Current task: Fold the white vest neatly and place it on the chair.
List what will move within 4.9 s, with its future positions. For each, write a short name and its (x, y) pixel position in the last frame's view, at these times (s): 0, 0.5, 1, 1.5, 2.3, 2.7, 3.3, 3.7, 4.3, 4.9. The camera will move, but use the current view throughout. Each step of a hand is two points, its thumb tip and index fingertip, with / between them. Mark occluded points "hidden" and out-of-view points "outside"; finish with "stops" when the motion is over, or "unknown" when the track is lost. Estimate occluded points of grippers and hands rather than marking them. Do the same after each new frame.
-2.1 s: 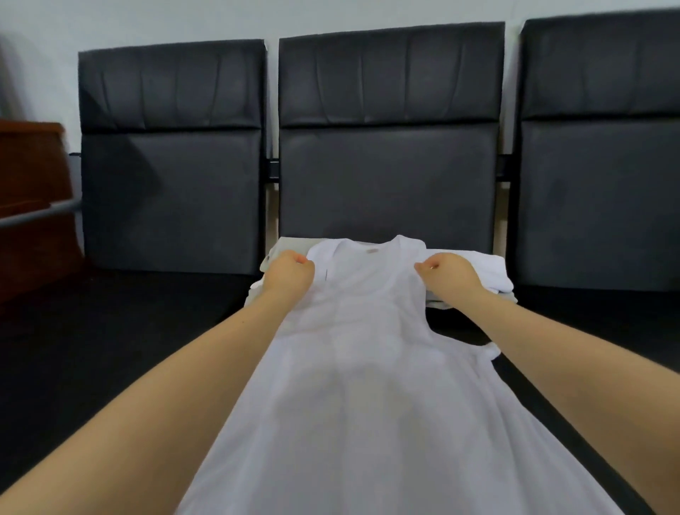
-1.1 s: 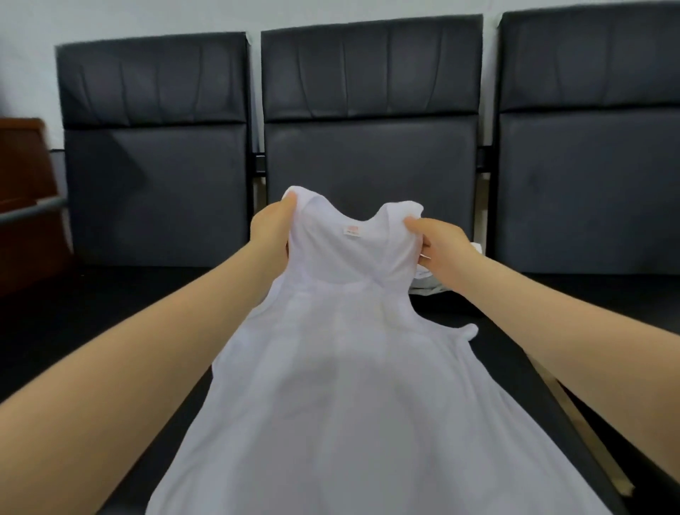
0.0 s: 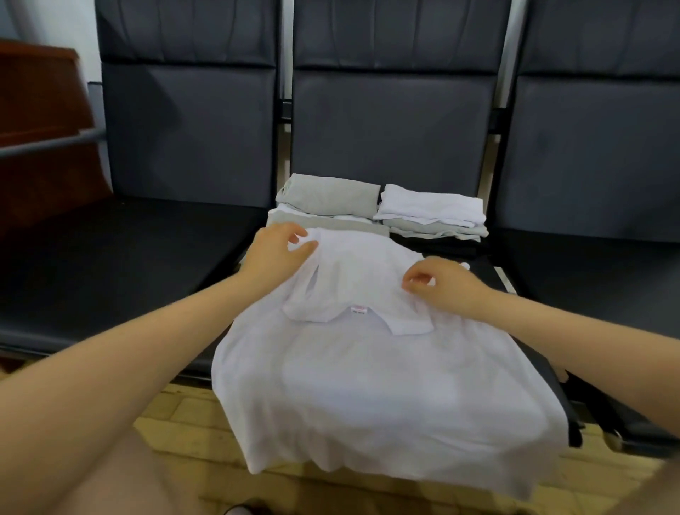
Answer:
white vest: (377, 356) (372, 349) (368, 299) (365, 308) (380, 311) (370, 287) (361, 279) (374, 267) (382, 269) (378, 284)
left hand: (313, 240)/(307, 234) (328, 240)/(314, 239) (323, 172)/(310, 172) (334, 186)/(320, 162) (369, 346)/(375, 349) (344, 310)/(351, 305) (359, 334)/(350, 334) (339, 281)/(329, 283) (293, 257)/(301, 271) (261, 229)/(265, 244)
right hand: (404, 284)/(404, 286) (395, 261)/(416, 264) (406, 185)/(417, 188) (393, 193)/(408, 179) (391, 370)/(402, 364) (393, 345)/(397, 327) (415, 298)/(413, 303) (436, 275)/(439, 289) (479, 271)/(475, 290) (514, 270)/(505, 281)

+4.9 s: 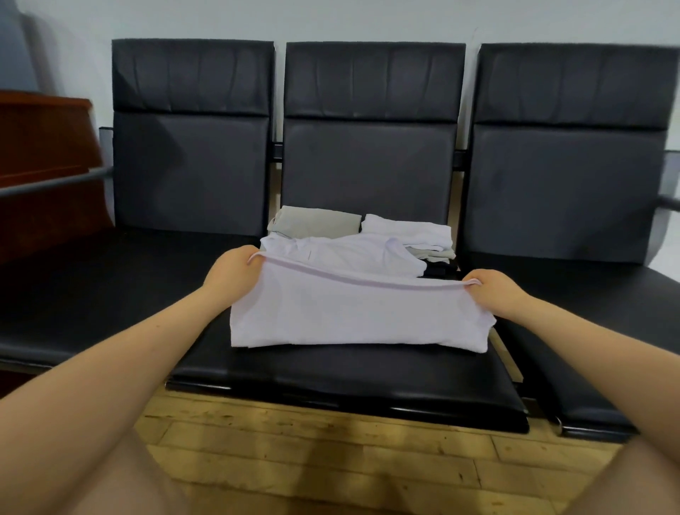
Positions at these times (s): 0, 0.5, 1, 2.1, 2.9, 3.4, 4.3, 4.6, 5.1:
white vest: (356, 301) (350, 279) (345, 282) (347, 250) (342, 352) (338, 348) (341, 339) (345, 341) (347, 342)
left hand: (253, 254)/(256, 267) (265, 215)/(266, 225) (312, 233)/(317, 232) (294, 190)/(286, 205) (306, 267)/(300, 274) (299, 284)/(290, 285) (277, 274)/(276, 276) (330, 301)/(326, 302) (335, 315)/(330, 305)
right hand: (471, 286)/(465, 296) (427, 244)/(425, 256) (387, 249)/(397, 239) (403, 190)/(404, 210) (411, 287)/(409, 293) (396, 290)/(398, 293) (440, 284)/(435, 289) (424, 279)/(429, 280) (396, 320)/(427, 322)

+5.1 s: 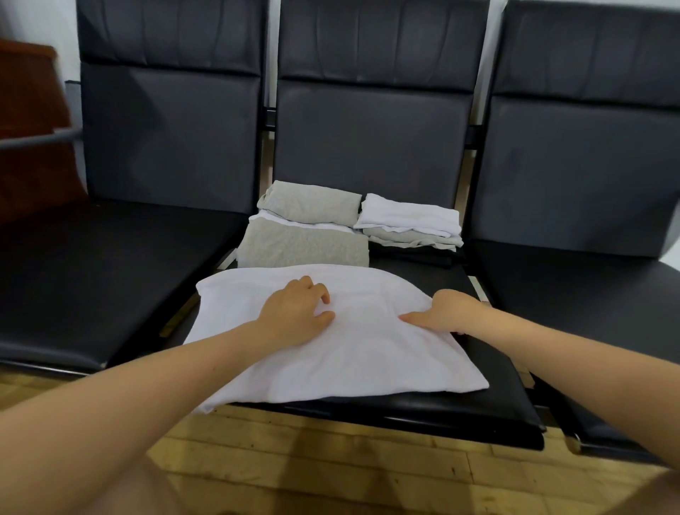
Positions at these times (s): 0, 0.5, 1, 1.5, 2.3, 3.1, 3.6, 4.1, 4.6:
white vest: (345, 338) (327, 335) (306, 336) (342, 336) (371, 339) (339, 344) (332, 289) (340, 260) (315, 219)
left hand: (332, 307)/(327, 295) (313, 300)/(311, 295) (296, 289)/(287, 307) (344, 293)/(332, 300) (330, 288)/(327, 304) (299, 302)/(281, 309) (295, 247)/(298, 259) (320, 203)/(320, 220) (285, 190)/(277, 192)
right hand: (400, 314)/(434, 318) (390, 281)/(397, 280) (344, 276)/(353, 291) (367, 290)/(367, 289) (386, 268)/(392, 268) (341, 303)/(368, 314) (326, 252)/(324, 237) (337, 220)/(335, 221) (347, 235)/(341, 230)

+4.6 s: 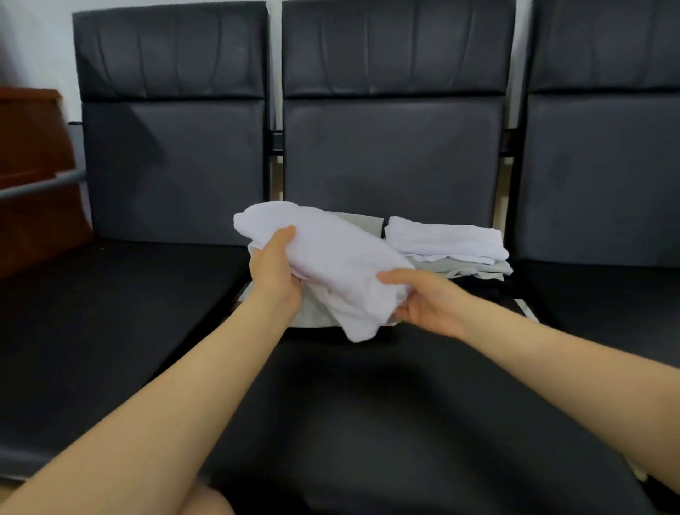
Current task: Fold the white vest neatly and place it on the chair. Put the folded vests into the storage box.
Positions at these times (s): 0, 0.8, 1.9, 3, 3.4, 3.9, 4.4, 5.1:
white vest: (335, 260) (335, 280) (352, 293) (425, 110) outside outside outside outside
folded grey vest: (313, 312) (313, 312) (336, 339) (407, 145) outside outside outside outside
left hand: (296, 229)/(288, 229) (272, 236)/(244, 261) (319, 284)/(313, 275) (388, 92)/(380, 123) outside outside outside unknown
right hand: (375, 278)/(366, 270) (369, 266)/(387, 273) (389, 279)/(389, 282) (457, 95)/(454, 108) outside outside outside outside

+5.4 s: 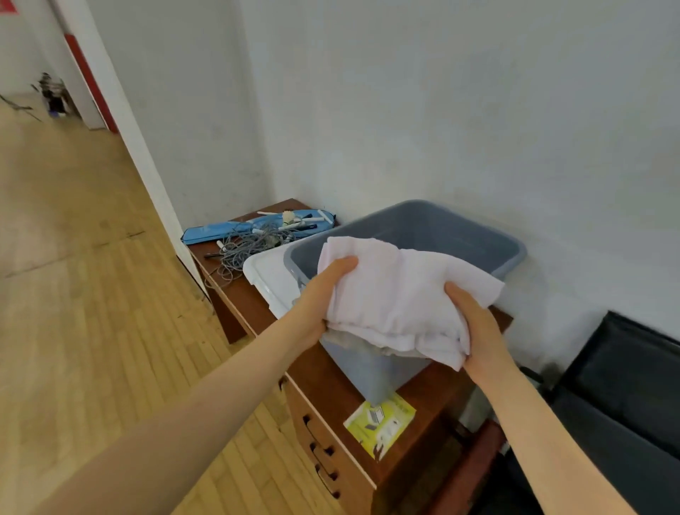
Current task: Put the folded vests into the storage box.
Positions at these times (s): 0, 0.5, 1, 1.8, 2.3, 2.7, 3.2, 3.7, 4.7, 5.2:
white vest: (401, 297) (400, 228) (416, 266) (424, 286) (415, 278) stops
folded grey vest: (367, 345) (384, 258) (391, 283) (408, 301) hidden hidden hidden hidden hidden hidden
left hand: (363, 255)/(348, 269) (379, 202)/(378, 219) (403, 245)/(399, 254) (409, 262)/(402, 264) (415, 233)/(415, 242) (477, 283)/(473, 294) outside unknown
right hand: (445, 283)/(438, 284) (429, 226)/(428, 237) (437, 267)/(450, 277) (451, 289)/(463, 308) (448, 253)/(438, 255) (530, 331)/(506, 324) unknown

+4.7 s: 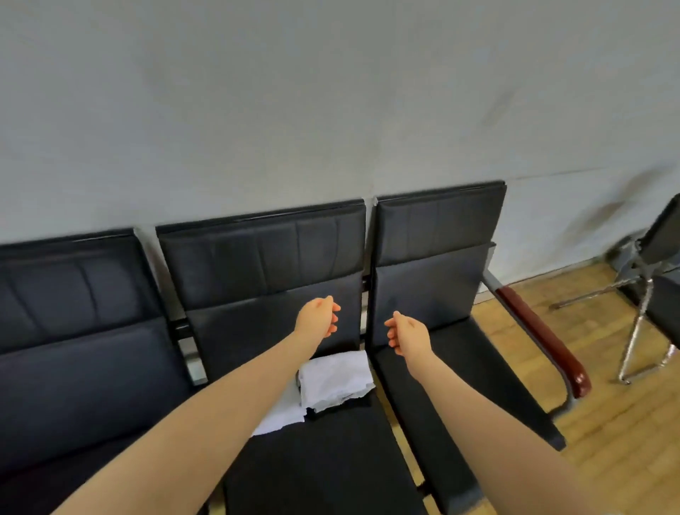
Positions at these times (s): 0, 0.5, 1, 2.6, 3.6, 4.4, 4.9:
stack of folded white, grey and black vests: (337, 380) (337, 380) (336, 381) (305, 335) hidden hidden hidden
left hand: (327, 299)/(338, 311) (321, 348)/(319, 357) (325, 378)/(303, 390) (282, 334)/(275, 338) unknown
right hand: (397, 317)/(386, 329) (370, 346)/(371, 355) (350, 369)/(363, 373) (329, 313)/(326, 308) unknown

